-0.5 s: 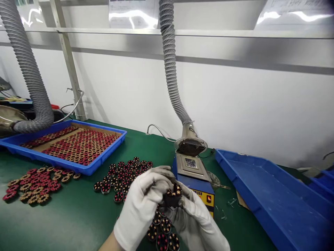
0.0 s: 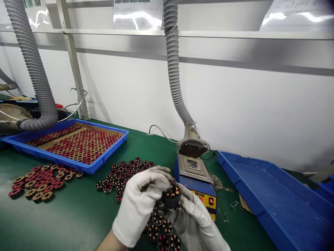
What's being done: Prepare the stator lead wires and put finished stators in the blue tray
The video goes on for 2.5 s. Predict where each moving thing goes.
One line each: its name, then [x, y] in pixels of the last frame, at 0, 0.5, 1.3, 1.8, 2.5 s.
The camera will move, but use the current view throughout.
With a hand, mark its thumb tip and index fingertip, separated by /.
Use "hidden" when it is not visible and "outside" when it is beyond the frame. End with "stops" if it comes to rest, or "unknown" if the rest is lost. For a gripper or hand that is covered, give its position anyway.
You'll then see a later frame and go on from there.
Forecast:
black round stator with copper coils: [172, 195] [181, 190] [179, 196] [179, 197] [184, 196]
left hand: [161, 183]/[169, 186] [158, 181]/[164, 176] [166, 195]/[174, 193] [164, 193]/[175, 196] [166, 181]/[165, 171]
right hand: [181, 196]/[175, 182] [190, 191]/[179, 182] [189, 199]/[182, 182] [185, 203]/[178, 180] [175, 201]/[192, 195]

